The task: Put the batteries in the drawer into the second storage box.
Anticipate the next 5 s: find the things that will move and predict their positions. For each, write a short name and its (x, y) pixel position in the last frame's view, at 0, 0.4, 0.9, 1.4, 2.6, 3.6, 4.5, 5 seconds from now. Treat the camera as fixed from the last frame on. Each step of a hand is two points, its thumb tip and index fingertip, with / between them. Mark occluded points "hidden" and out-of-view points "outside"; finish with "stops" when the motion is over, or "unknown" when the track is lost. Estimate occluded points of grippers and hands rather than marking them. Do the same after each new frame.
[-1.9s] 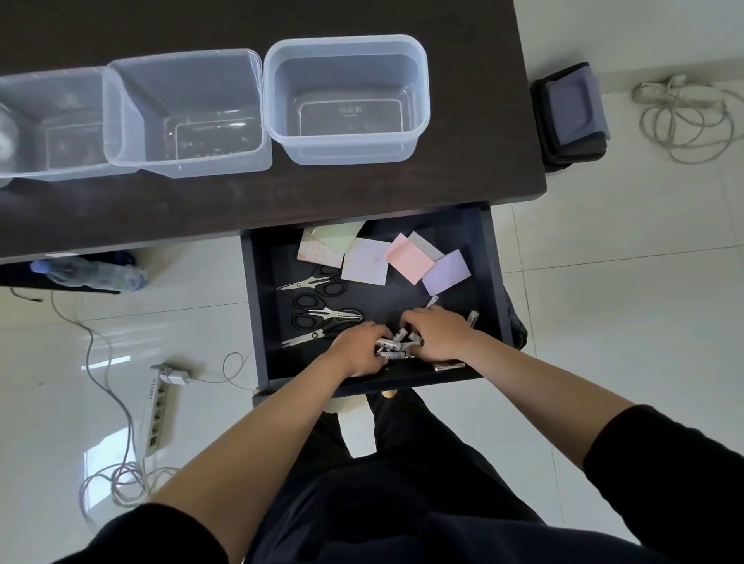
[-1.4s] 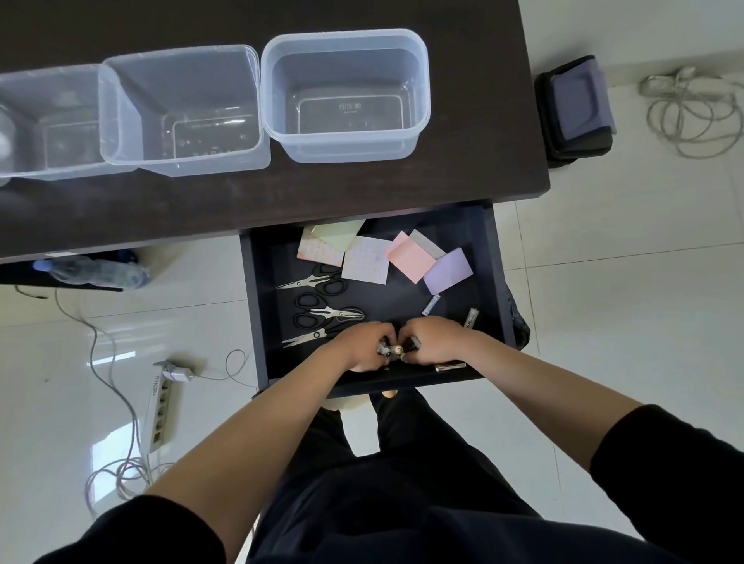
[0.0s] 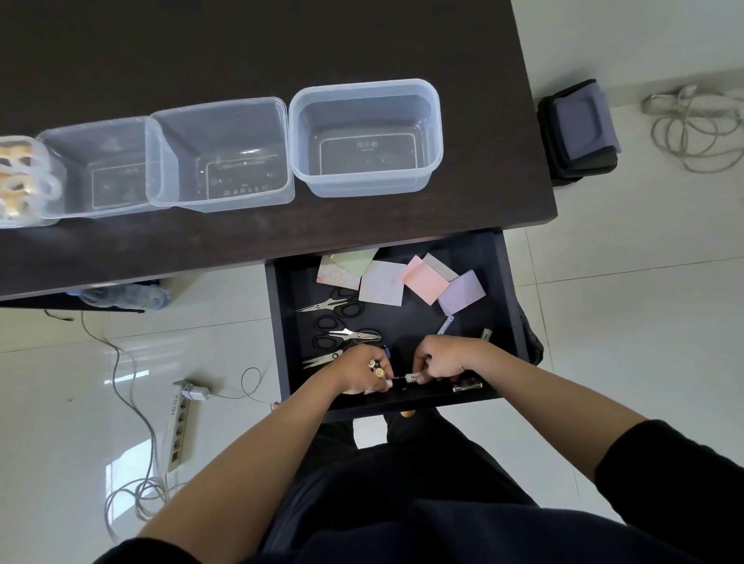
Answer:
handful of batteries: (393, 374) (385, 346) (295, 279) (45, 151) (110, 183) stops
left hand: (388, 388)/(390, 379) (384, 367)/(383, 357) (293, 299)/(291, 289) (59, 178)/(53, 165) (87, 194)/(92, 176) (362, 361)/(366, 359) (361, 370)/(365, 359) (376, 375)/(388, 370)
right hand: (418, 379)/(416, 378) (411, 341)/(408, 335) (319, 284)/(319, 280) (63, 153)/(74, 151) (108, 159)/(99, 153) (460, 334)/(447, 320) (463, 350)/(450, 344) (465, 356)/(448, 357)

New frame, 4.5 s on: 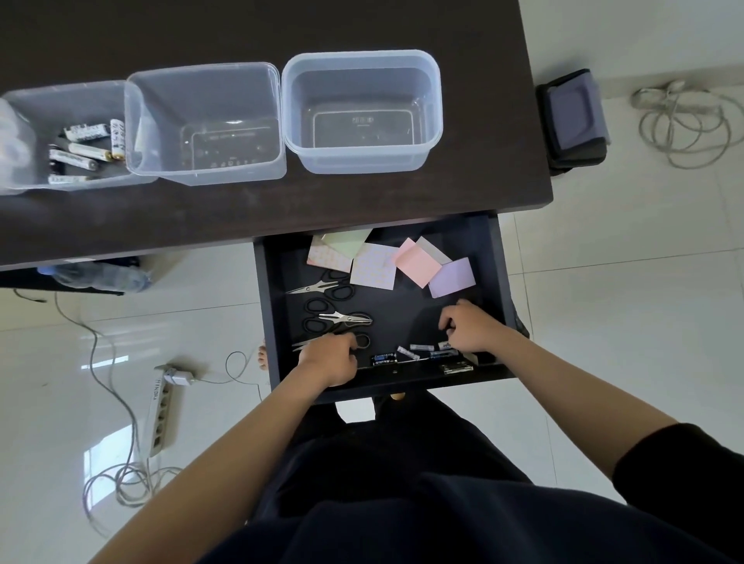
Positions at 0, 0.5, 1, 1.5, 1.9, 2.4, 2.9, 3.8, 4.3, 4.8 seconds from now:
handful of batteries: (413, 354) (410, 350) (413, 349) (404, 350) (396, 351) (393, 352) (390, 352) (361, 322) (146, 200) (92, 138)
left hand: (352, 353)/(356, 343) (366, 358)/(379, 354) (374, 355)/(380, 353) (360, 359)/(363, 350) (366, 364)/(370, 358) (372, 365)/(380, 362) (383, 365)/(383, 358) (351, 338)/(346, 334) (108, 217)/(104, 210) (57, 153)/(57, 144)
right hand: (454, 335)/(441, 329) (456, 341)/(439, 341) (458, 346)/(460, 349) (445, 336)/(427, 339) (417, 356)/(412, 355) (409, 358)/(412, 360) (392, 364)/(403, 364) (381, 315)/(376, 320) (145, 201)/(140, 188) (77, 148)/(77, 125)

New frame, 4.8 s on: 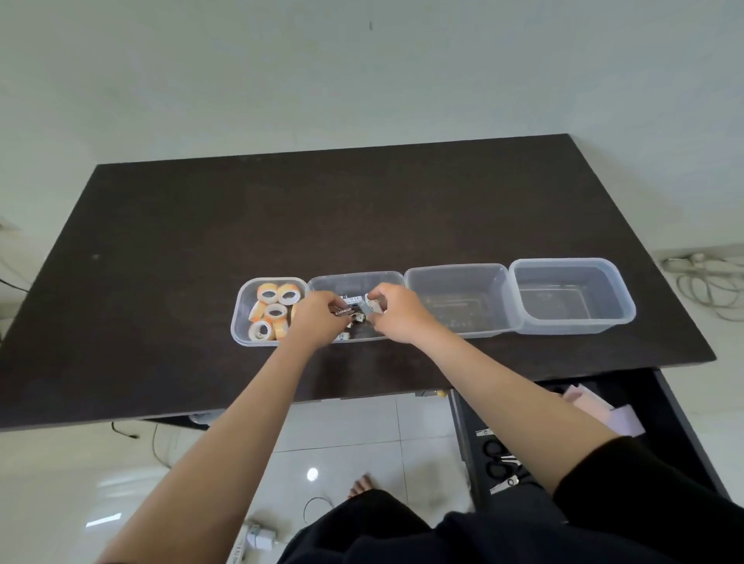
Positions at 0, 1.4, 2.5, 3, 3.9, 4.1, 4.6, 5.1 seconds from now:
handful of batteries: hidden (589, 504) (581, 517) (583, 515) (398, 324) (368, 305) (361, 310) (358, 316)
left hand: (348, 318)/(343, 311) (575, 499)/(567, 471) (575, 516)/(576, 511) (569, 522)/(570, 516) (376, 332)/(379, 318) (343, 312)/(351, 300) (341, 316)/(352, 298) (470, 409)/(476, 402)
right hand: (371, 316)/(368, 300) (618, 506)/(586, 486) (606, 522)/(603, 518) (619, 520)/(609, 510) (421, 332)/(418, 320) (379, 312)/(380, 305) (383, 310)/(372, 300) (499, 389)/(503, 384)

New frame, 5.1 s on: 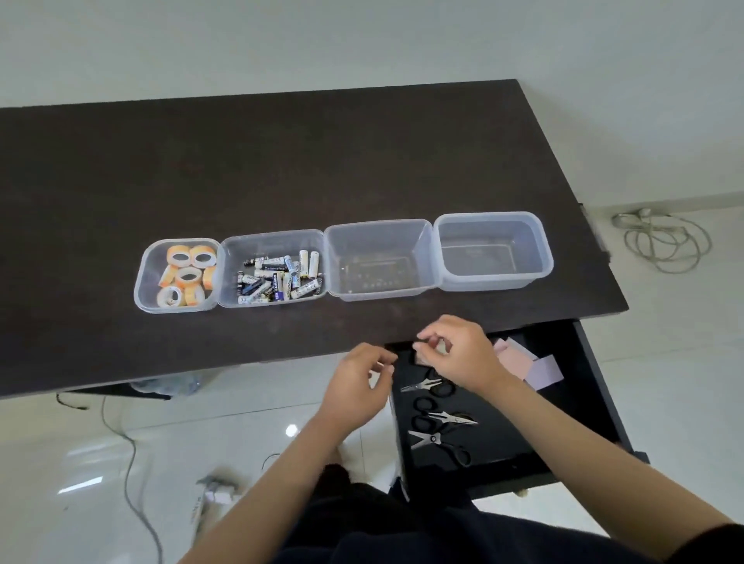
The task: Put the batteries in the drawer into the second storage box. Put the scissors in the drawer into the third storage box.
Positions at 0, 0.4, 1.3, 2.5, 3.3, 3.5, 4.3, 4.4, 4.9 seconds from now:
small black-handled scissors: (429, 384) (429, 384) hidden (439, 406) (463, 408) (452, 414) (446, 428) stops
black-handled scissors: (443, 417) (443, 417) (443, 417) (465, 438) (491, 434) (469, 435) (467, 440) (468, 439) (459, 441)
large black-handled scissors: (438, 440) (438, 440) (438, 440) (473, 442) (514, 428) (501, 428) (497, 438) (498, 431) (472, 440)
left hand: (388, 367)/(395, 361) (467, 416)/(457, 386) (458, 403)/(433, 352) (454, 420)/(445, 414) (467, 424)/(464, 414) (455, 427)/(455, 419) (442, 437)/(449, 429) stops
right hand: (419, 346)/(422, 342) (498, 423)/(493, 409) (512, 393)/(515, 348) (500, 431)/(483, 412) (531, 417)/(523, 404) (515, 415)/(508, 405) (509, 445)/(502, 422) (511, 438)/(503, 415) (480, 449)/(476, 427)

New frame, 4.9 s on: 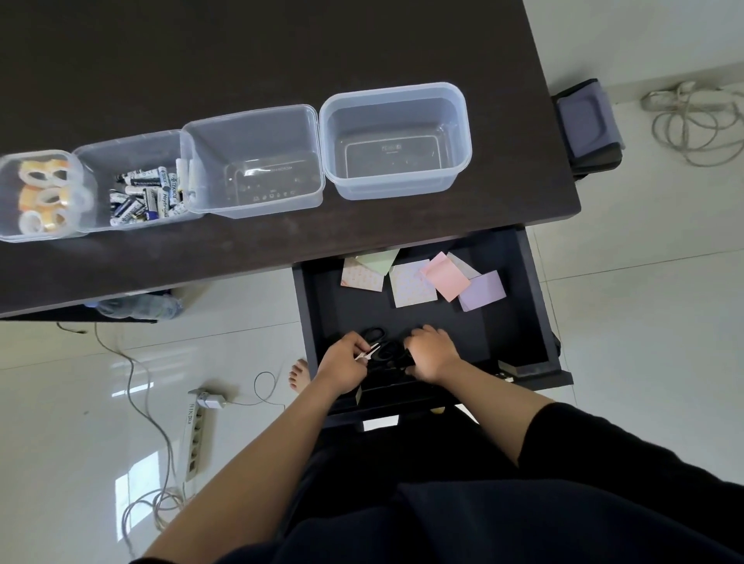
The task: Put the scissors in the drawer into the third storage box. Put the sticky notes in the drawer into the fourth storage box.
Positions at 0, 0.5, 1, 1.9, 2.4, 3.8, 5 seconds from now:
small black-handled scissors: (372, 348) (367, 338) (282, 225) (259, 191) stops
black-handled scissors: (395, 358) (396, 346) (349, 254) (258, 162) (250, 173) (271, 179) (271, 179)
large black-handled scissors: (406, 358) (413, 344) (367, 247) (274, 153) (259, 165) (272, 168) (272, 168)
green sticky note pad: (378, 261) (378, 261) (378, 261) (378, 261) (378, 261) (378, 261) (390, 298)
peach patterned sticky note pad: (360, 276) (360, 276) (360, 276) (360, 276) (360, 276) (369, 291) (380, 330)
pale lavender sticky note pad: (413, 284) (413, 284) (413, 284) (413, 284) (413, 284) (409, 297) (430, 327)
left hand: (363, 360)/(368, 351) (356, 353)/(364, 342) (271, 247)/(262, 221) (227, 181)/(203, 106) (216, 199)/(183, 113) (369, 328)/(375, 289) (380, 298)/(370, 299)
right hand: (406, 368)/(407, 346) (423, 361)/(433, 354) (373, 278)/(385, 268) (274, 183)/(284, 174) (255, 186)/(268, 151) (422, 321)/(410, 278) (436, 307)/(440, 303)

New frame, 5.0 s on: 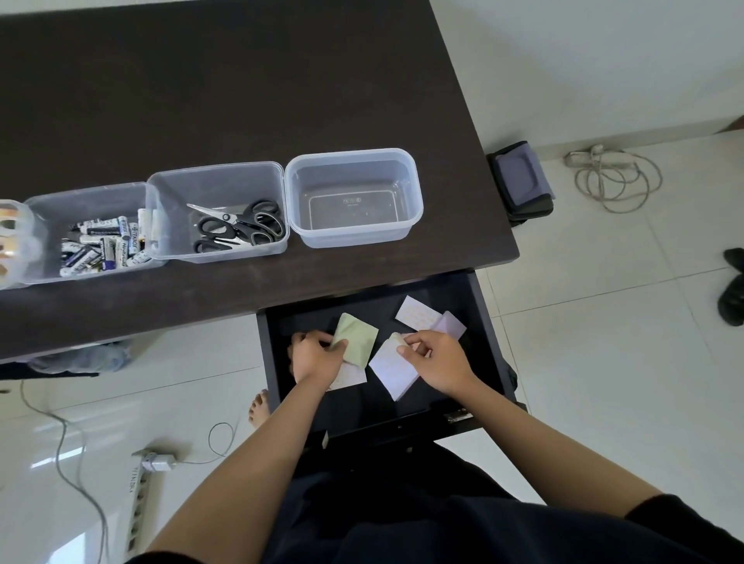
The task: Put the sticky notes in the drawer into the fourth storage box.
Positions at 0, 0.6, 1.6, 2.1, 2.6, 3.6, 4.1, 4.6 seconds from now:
green sticky note pad: (355, 340) (352, 362) (361, 361) (366, 358) (340, 391) (316, 386) (333, 382) (340, 367)
peach patterned sticky note pad: (346, 372) (351, 372) (352, 370) (364, 364) (341, 393) (319, 389) (337, 384) (340, 371)
pale lavender sticky note pad: (394, 366) (377, 344) (368, 339) (368, 347) (341, 384) (318, 382) (334, 377) (340, 364)
left hand: (346, 340)/(335, 341) (350, 374)/(345, 340) (358, 368)/(345, 341) (347, 371)/(336, 351) (321, 391)/(325, 374) (310, 405)/(303, 372) (330, 395)/(323, 360) (331, 385)/(323, 349)
right hand: (400, 347)/(403, 343) (391, 340)/(391, 334) (375, 342)/(382, 331) (377, 353)/(377, 319) (351, 376)/(345, 353) (359, 356)/(364, 339) (346, 363)/(341, 345) (341, 360)/(354, 337)

